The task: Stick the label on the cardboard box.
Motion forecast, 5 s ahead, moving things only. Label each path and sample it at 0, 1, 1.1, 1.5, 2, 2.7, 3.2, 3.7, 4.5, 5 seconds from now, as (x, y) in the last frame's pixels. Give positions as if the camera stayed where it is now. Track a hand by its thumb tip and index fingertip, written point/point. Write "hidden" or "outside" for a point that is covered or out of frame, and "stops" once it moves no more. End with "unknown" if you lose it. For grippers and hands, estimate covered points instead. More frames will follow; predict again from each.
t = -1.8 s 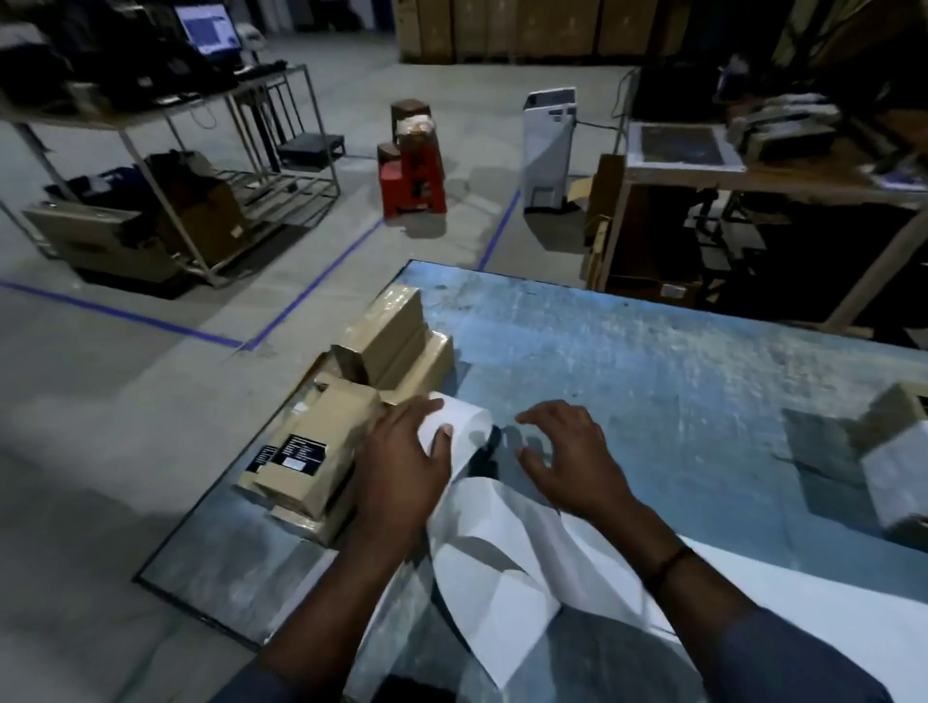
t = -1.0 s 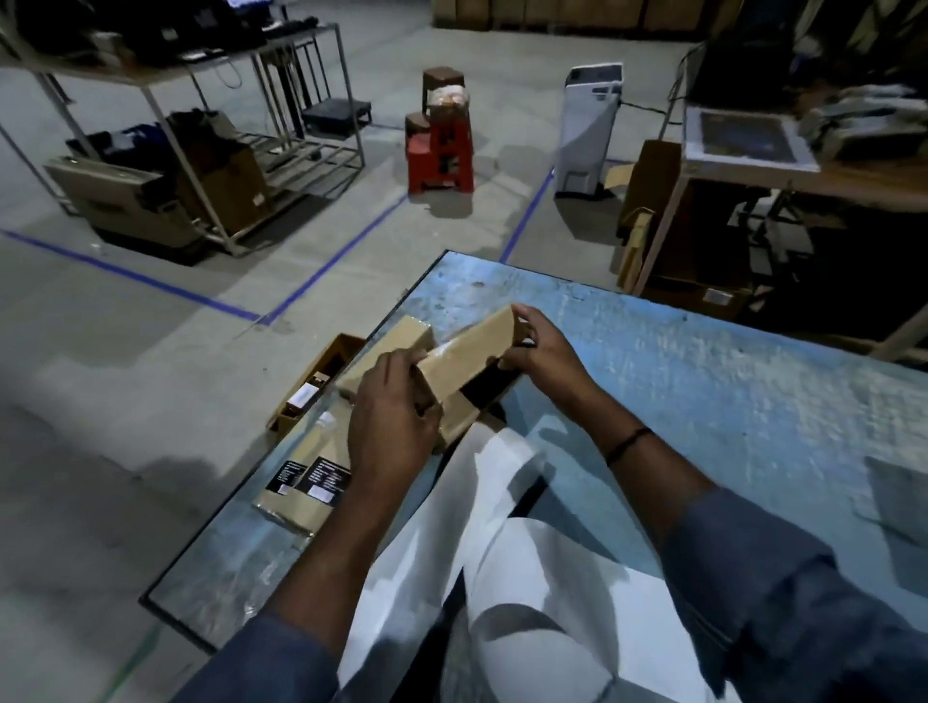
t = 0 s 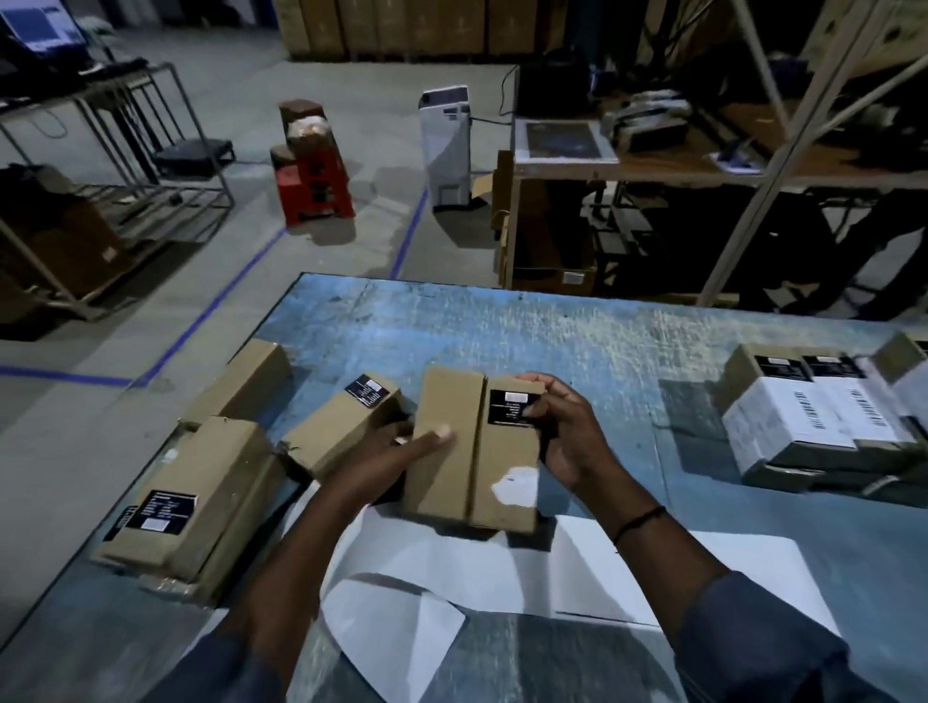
cardboard box with black sticker and white patch: (509, 454) (536, 455) (532, 455) (490, 456) (372, 411) (436, 416) (554, 475) (551, 425) (563, 427) (563, 427)
cardboard box with black sticker: (442, 442) (371, 403) (368, 400) (364, 385) (324, 369) (294, 380) stops
left hand: (456, 434)/(449, 432) (389, 379)/(350, 377) (378, 376)/(345, 356) (399, 406)/(347, 344) (333, 393)/(310, 331) (395, 379)/(399, 354) (529, 485)/(516, 461) (537, 510)/(537, 498) (533, 536)/(532, 534) (531, 545)/(519, 528)
right hand: (525, 417)/(516, 385) (526, 419)/(523, 403) (520, 419)/(518, 404) (471, 418)/(475, 402) (363, 373)/(380, 374) (427, 372)/(424, 373) (536, 454)/(554, 423) (566, 454)/(566, 388) (557, 565)/(573, 498) (619, 523)/(621, 479)

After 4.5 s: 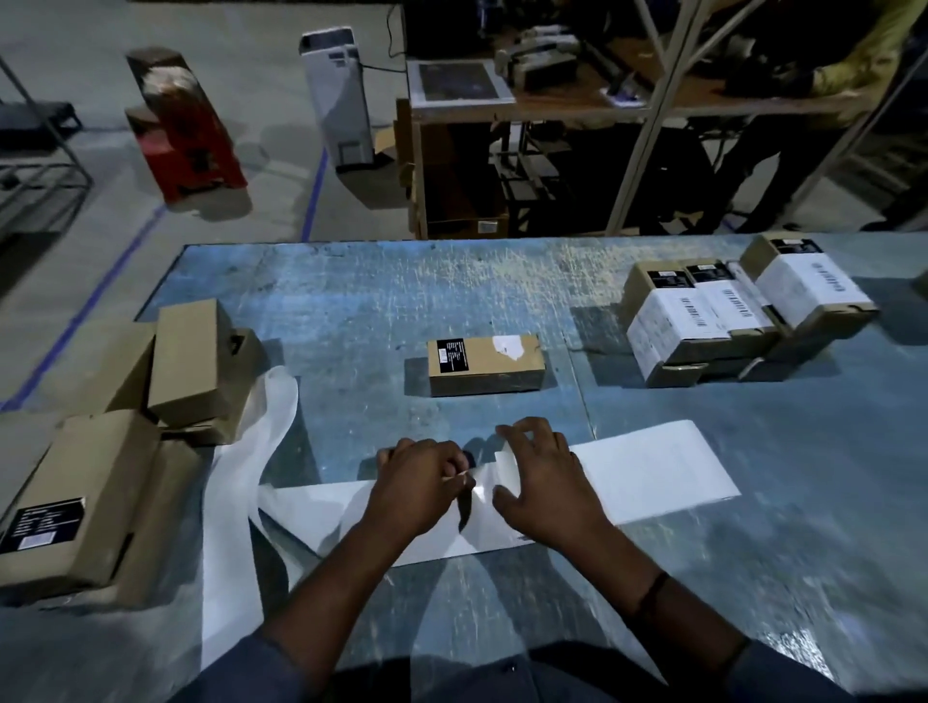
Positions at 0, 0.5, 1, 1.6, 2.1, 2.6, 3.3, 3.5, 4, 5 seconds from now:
long white strip of labels on backing paper: (471, 507) (467, 507) (457, 469) (438, 504) (454, 502) (462, 486) (495, 464) (502, 451) (507, 480) (516, 498)
white barcode shipping label: hidden (508, 498) (420, 466) hidden hidden (419, 501) (465, 465) (477, 451) (476, 486) (484, 508)
left hand: (469, 469)/(467, 467) (467, 477)/(455, 465) (366, 438)/(362, 440) (420, 467)/(420, 432) (501, 479)/(500, 444) (556, 502)/(588, 444) (469, 485)/(483, 451) (411, 507)/(418, 465) (414, 502)/(404, 463) (422, 469)/(432, 469)
right hand: (493, 489)/(501, 427) (543, 438)/(540, 399) (610, 398)/(611, 367) (467, 497)/(475, 438) (560, 418)/(548, 431) (691, 425)/(669, 419) (584, 468)/(598, 438) (591, 469)/(604, 435) (444, 510)/(458, 464) (451, 485)/(471, 474)

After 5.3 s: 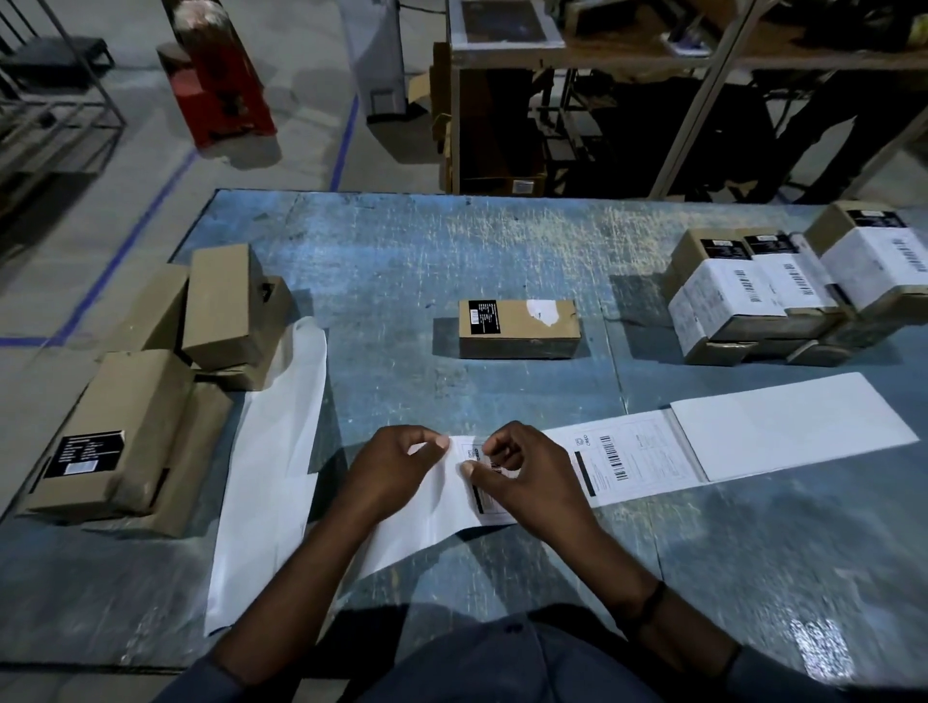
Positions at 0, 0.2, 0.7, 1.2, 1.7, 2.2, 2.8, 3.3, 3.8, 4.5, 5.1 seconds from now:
long white strip of labels on backing paper: (536, 474) (531, 475) (526, 472) (508, 465) (497, 451) (500, 457) (512, 447) (524, 454) stops
white barcode shipping label: (508, 481) (512, 482) (514, 482) (518, 466) (531, 448) (537, 454) (635, 410) (556, 413) (536, 432) (543, 407) (552, 368)
left hand: (445, 433)/(447, 440) (462, 440)/(462, 449) (466, 443)/(471, 443) (438, 437)/(440, 440) (445, 436)/(473, 383) (485, 461)/(481, 426) (474, 462)/(497, 428) (553, 445)/(554, 387) (523, 432)/(522, 401) (512, 393)/(506, 365) (508, 353)/(497, 343)
right hand: (463, 466)/(488, 458) (461, 463)/(483, 459) (470, 463)/(483, 458) (511, 446)/(523, 453) (552, 431)/(564, 439) (565, 432)/(573, 439) (675, 393)/(664, 392) (572, 387)/(567, 388) (565, 398)/(561, 410) (583, 394)/(582, 386) (590, 350)/(592, 359)

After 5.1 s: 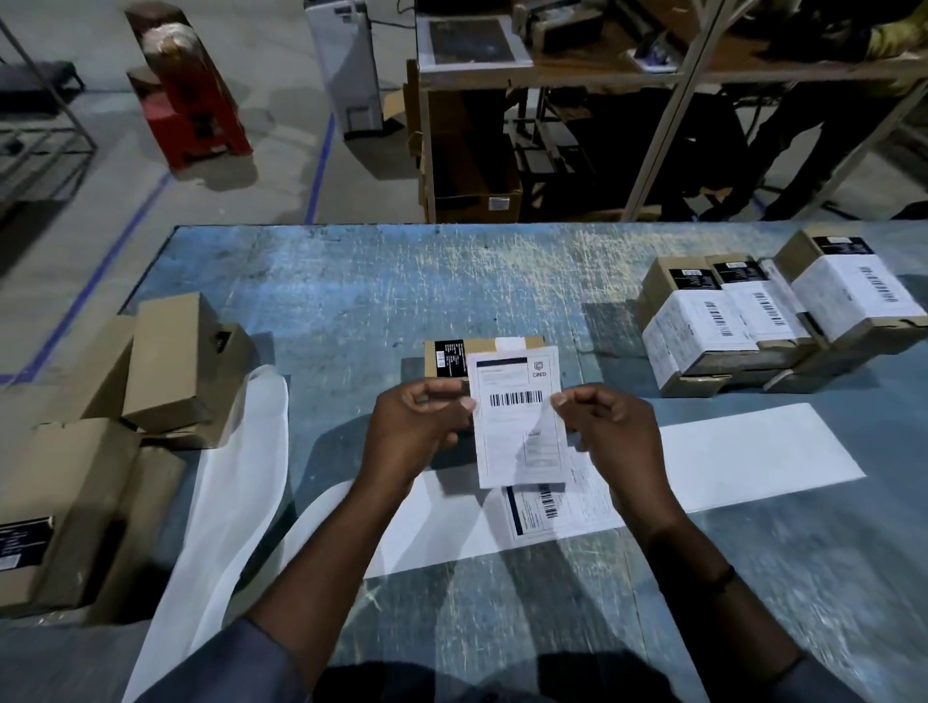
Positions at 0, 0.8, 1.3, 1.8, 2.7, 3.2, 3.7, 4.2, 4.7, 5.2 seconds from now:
cardboard box with black sticker and white patch: (478, 358) (478, 358) (478, 358) (478, 358) (493, 372) (495, 376) (486, 385) (490, 390) stops
white barcode shipping label: (518, 416) (508, 356) (507, 362) (507, 363) (506, 374) (508, 373) (495, 353) (499, 377) stops
left hand: (471, 402)/(460, 390) (457, 355)/(453, 347) (466, 354)/(452, 350) (464, 354)/(466, 336) (460, 352)/(454, 341) (455, 390)/(477, 340) (478, 394)/(485, 356) (477, 406)/(486, 364) (481, 406)/(499, 393) (477, 406)/(477, 360)
right hand: (556, 397)/(558, 407) (539, 348)/(543, 349) (535, 350)/(540, 355) (532, 346)/(566, 343) (529, 344)/(530, 341) (526, 405)/(518, 339) (515, 375)/(507, 353) (526, 407)/(513, 367) (506, 360)/(516, 373) (490, 385)/(506, 369)

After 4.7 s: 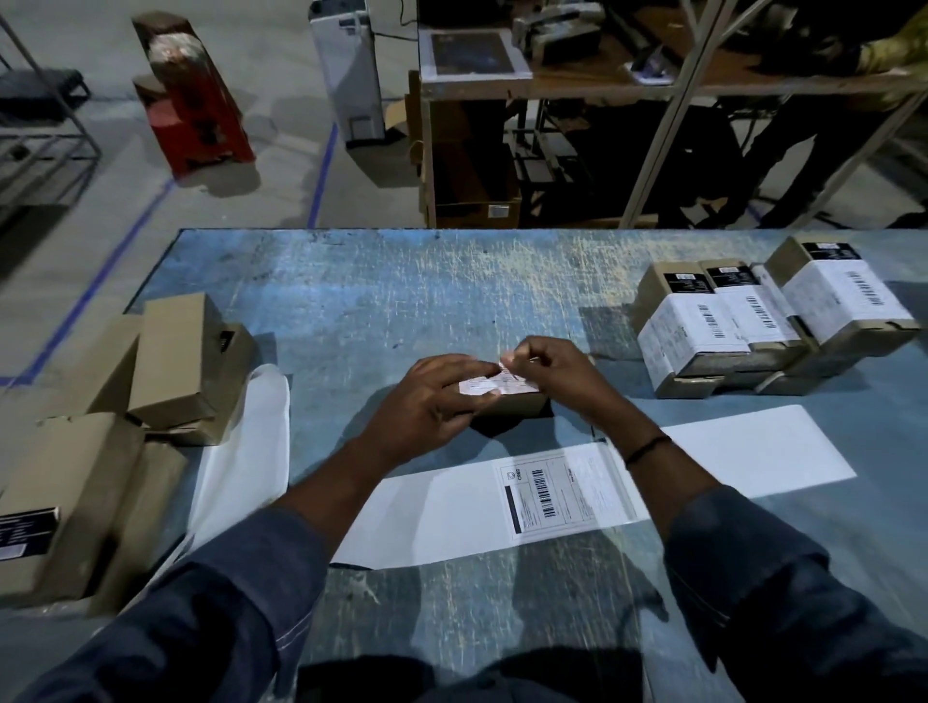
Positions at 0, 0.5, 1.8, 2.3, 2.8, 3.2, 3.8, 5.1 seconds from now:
cardboard box with black sticker and white patch: (490, 391) (490, 391) (493, 409) (486, 407) (487, 408) (488, 408) (489, 411) (544, 369)
white barcode shipping label: (496, 381) (496, 377) (502, 403) (493, 400) (495, 401) (497, 405) (502, 410) (551, 375)
left hand: (480, 405)/(497, 393) (475, 405)/(476, 359) (477, 414)/(458, 411) (468, 431)/(451, 382) (484, 439)/(460, 378) (473, 446)/(463, 373) (462, 394)/(465, 377) (523, 376)/(514, 312)
right hand: (504, 361)/(514, 374) (488, 384)/(505, 370) (510, 387)/(521, 365) (515, 426)/(532, 383) (504, 435)/(517, 374) (498, 444)/(512, 375) (512, 445)/(525, 376) (540, 401)/(561, 354)

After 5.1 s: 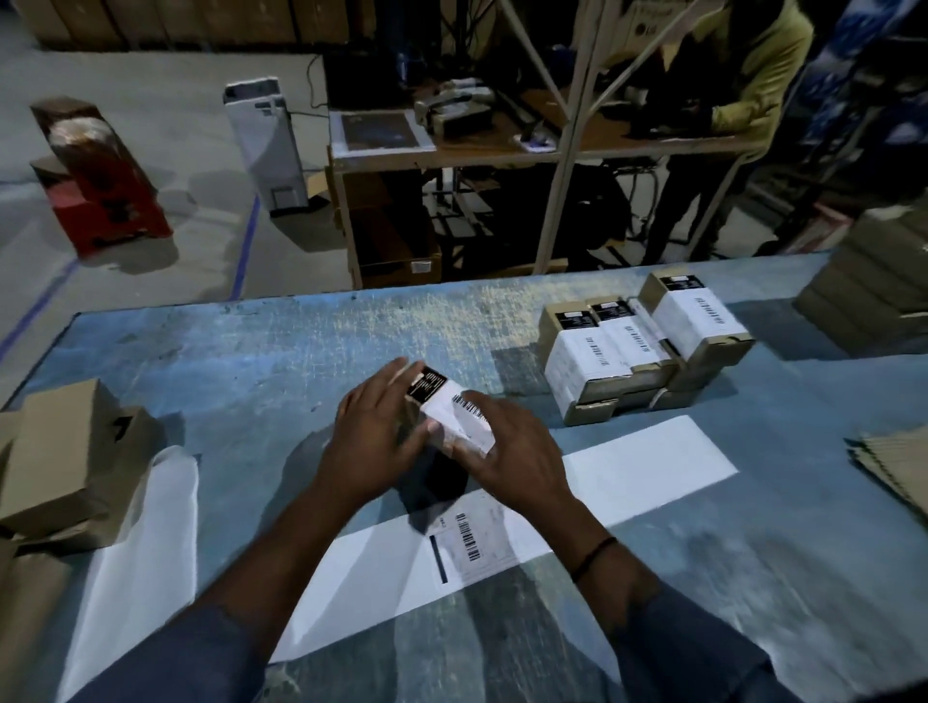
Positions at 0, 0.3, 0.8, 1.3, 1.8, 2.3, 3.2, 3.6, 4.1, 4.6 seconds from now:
cardboard box with black sticker and white patch: (454, 412) (579, 337) (636, 309) (643, 315) stops
cardboard box with black sticker: (58, 454) (58, 454) (58, 454) (58, 454) (58, 454) (58, 454) (186, 455) (356, 446) (382, 464) (377, 415)
white barcode shipping label: (463, 416) (586, 343) (638, 310) (646, 316) stops
left hand: (432, 420)/(418, 362) (540, 370)/(538, 334) (610, 351)/(607, 324) (542, 382)/(537, 363) (361, 521)/(349, 505) (186, 541)/(156, 499) (30, 436)/(83, 486) (301, 479)/(346, 481) (351, 503)/(317, 428) (342, 429)/(325, 407)
right hand: (451, 442)/(467, 395) (590, 363)/(619, 335) (632, 330)/(662, 316) (594, 359)/(614, 340) (432, 514)/(434, 489) (267, 514)/(267, 497) (184, 431)/(191, 376) (342, 443)/(364, 440) (400, 486)/(388, 439) (402, 406)/(388, 379)

